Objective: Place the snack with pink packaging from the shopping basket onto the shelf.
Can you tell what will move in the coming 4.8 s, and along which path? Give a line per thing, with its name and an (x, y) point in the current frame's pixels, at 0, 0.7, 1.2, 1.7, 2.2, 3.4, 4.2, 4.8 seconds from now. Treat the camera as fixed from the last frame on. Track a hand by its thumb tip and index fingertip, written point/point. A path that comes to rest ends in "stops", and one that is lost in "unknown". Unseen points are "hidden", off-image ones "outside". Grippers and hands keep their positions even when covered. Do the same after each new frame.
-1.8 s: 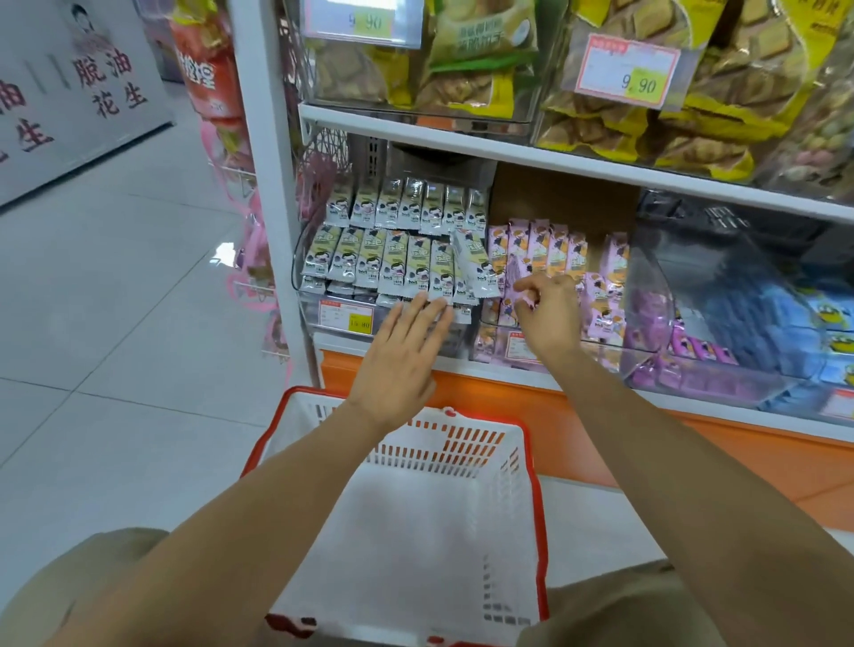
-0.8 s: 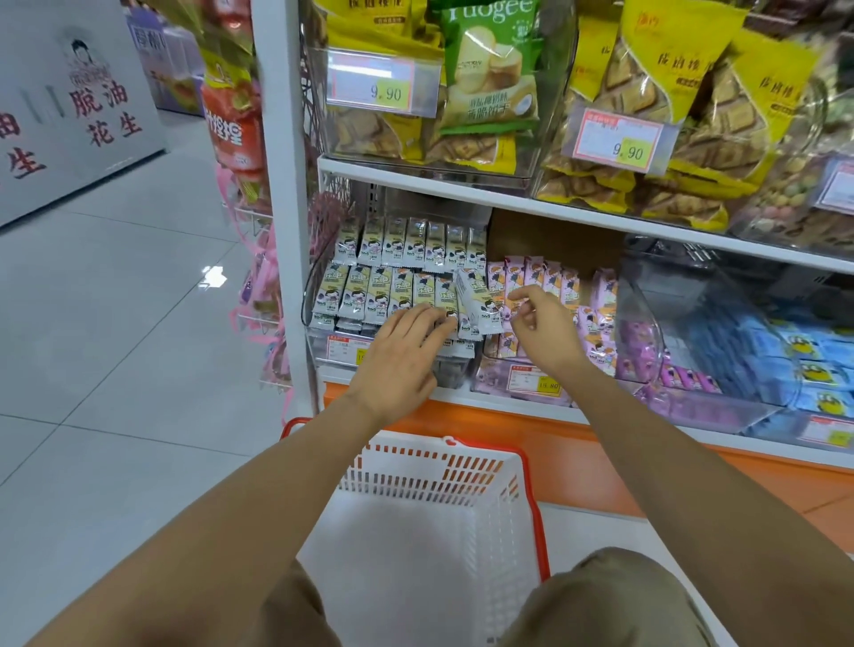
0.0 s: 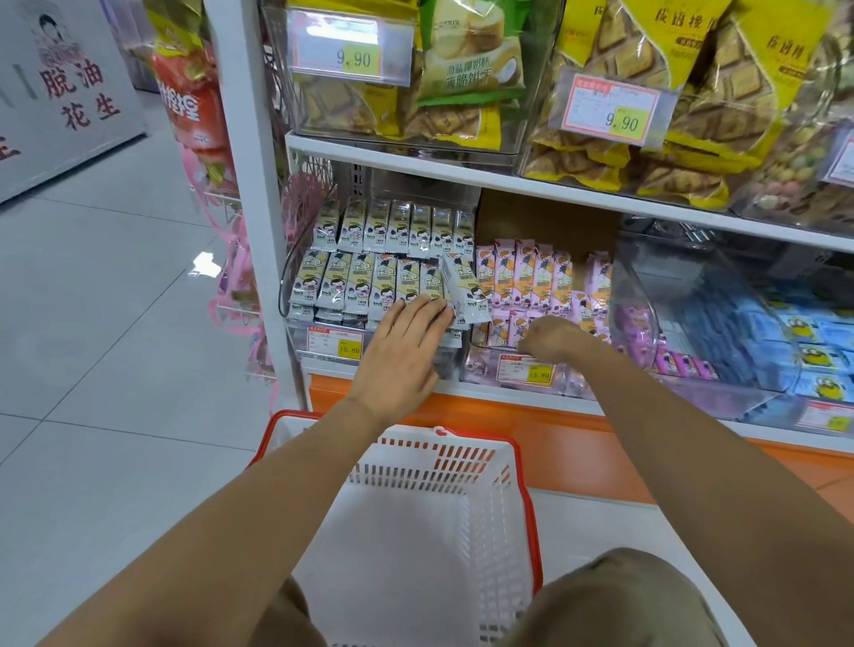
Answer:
pink snack packet: (520, 330) (525, 318) (512, 314) (509, 314) hidden hidden hidden hidden
left hand: (429, 364)/(444, 308) (435, 363)/(448, 309) (432, 365)/(447, 308) (426, 364)/(442, 305) (412, 336)/(424, 282) (386, 246)/(397, 214) (362, 238)/(369, 212) (417, 259)/(427, 223)
right hand: (519, 337)/(537, 351) (513, 307)/(535, 295) (498, 321)/(536, 301) (506, 301)/(517, 285) (462, 311)/(455, 279) (440, 240)/(439, 220) (410, 241)/(406, 213) (434, 269)/(438, 237)

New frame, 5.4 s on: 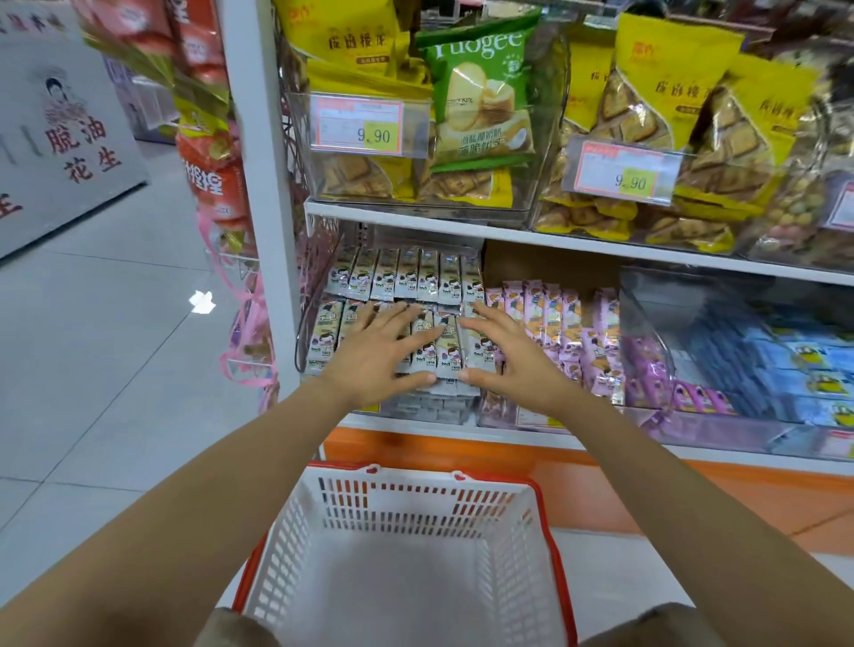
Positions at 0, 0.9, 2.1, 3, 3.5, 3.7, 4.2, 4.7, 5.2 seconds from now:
pink snack packet: hidden hidden hidden hidden hidden hidden (591, 347) (588, 337) (588, 316)
left hand: (437, 374)/(442, 321) (375, 369)/(383, 315) (426, 372)/(428, 317) (529, 344)/(525, 305) (555, 339)/(530, 305) (554, 342)/(530, 307) (564, 355)/(556, 318) stops
right hand: (455, 370)/(457, 314) (414, 371)/(415, 317) (460, 369)/(459, 309) (548, 360)/(547, 324) (576, 354)/(578, 314) (577, 364)/(576, 317) (595, 375)/(590, 351) (600, 379)/(588, 336) (603, 354)/(589, 318)

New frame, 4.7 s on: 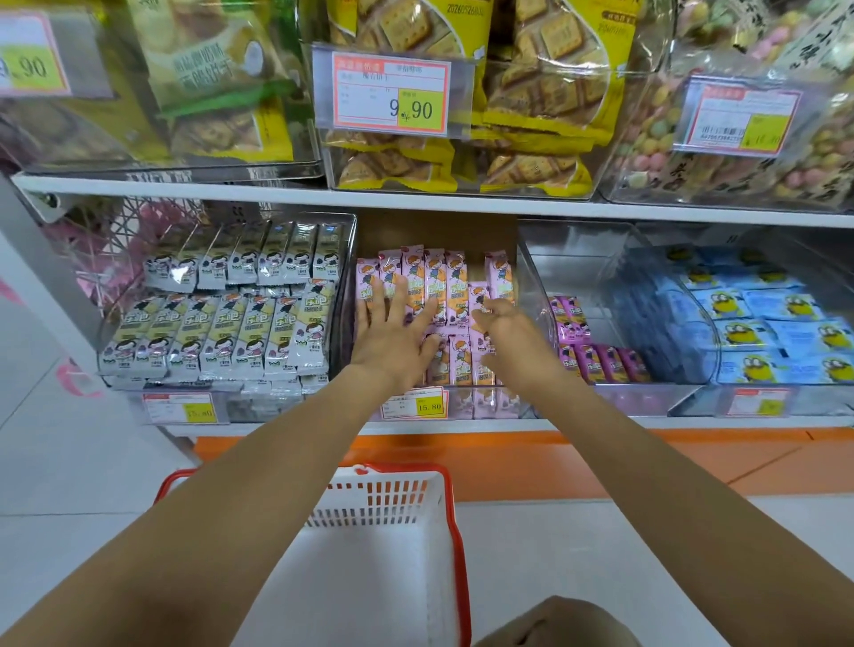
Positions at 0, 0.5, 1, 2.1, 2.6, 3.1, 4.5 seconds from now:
pink snack packet: (479, 307) (479, 283) stops
left hand: (438, 331)/(433, 292) (439, 331)/(433, 291) (432, 329)/(432, 292) (422, 335)/(414, 300) (372, 448)/(377, 378) (361, 449)/(370, 381) (382, 455)/(393, 379)
right hand: (488, 354)/(476, 306) (495, 325)/(477, 285) (486, 333)/(480, 278) (458, 336)/(444, 299) (401, 376)/(400, 355) (383, 363)/(379, 346) (416, 351)/(405, 335)

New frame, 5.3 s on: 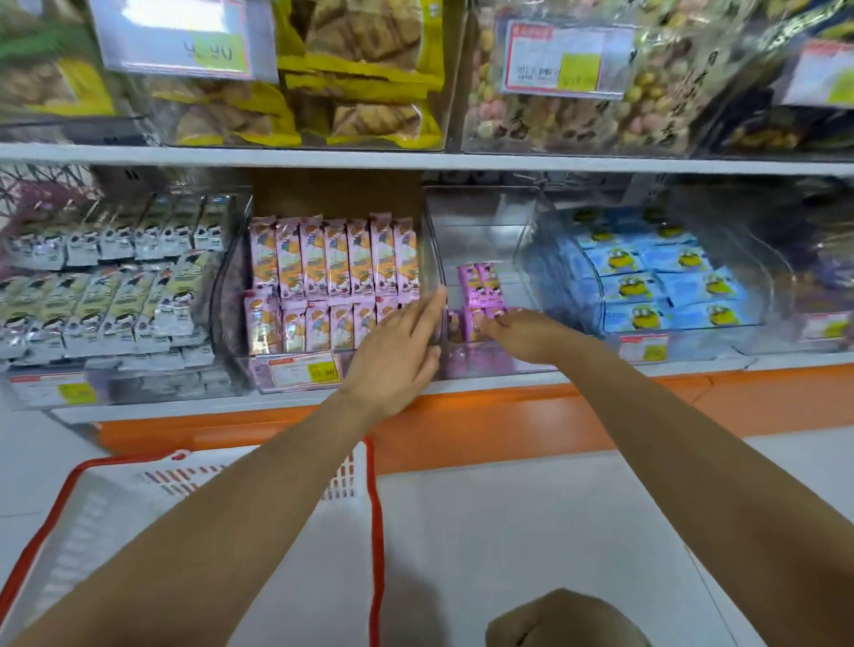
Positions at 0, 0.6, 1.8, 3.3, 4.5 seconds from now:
pair of magenta snack packets: (480, 284) (480, 284) (479, 281) (450, 280) (457, 271)
left hand: (438, 341)/(440, 283) (452, 324)/(438, 276) (458, 323)/(435, 276) (451, 328)/(437, 274) (444, 333)/(439, 270)
right hand: (476, 316)/(491, 332) (457, 307)/(457, 317) (474, 280)/(479, 267) (451, 303)/(437, 286) (460, 303)/(447, 286)

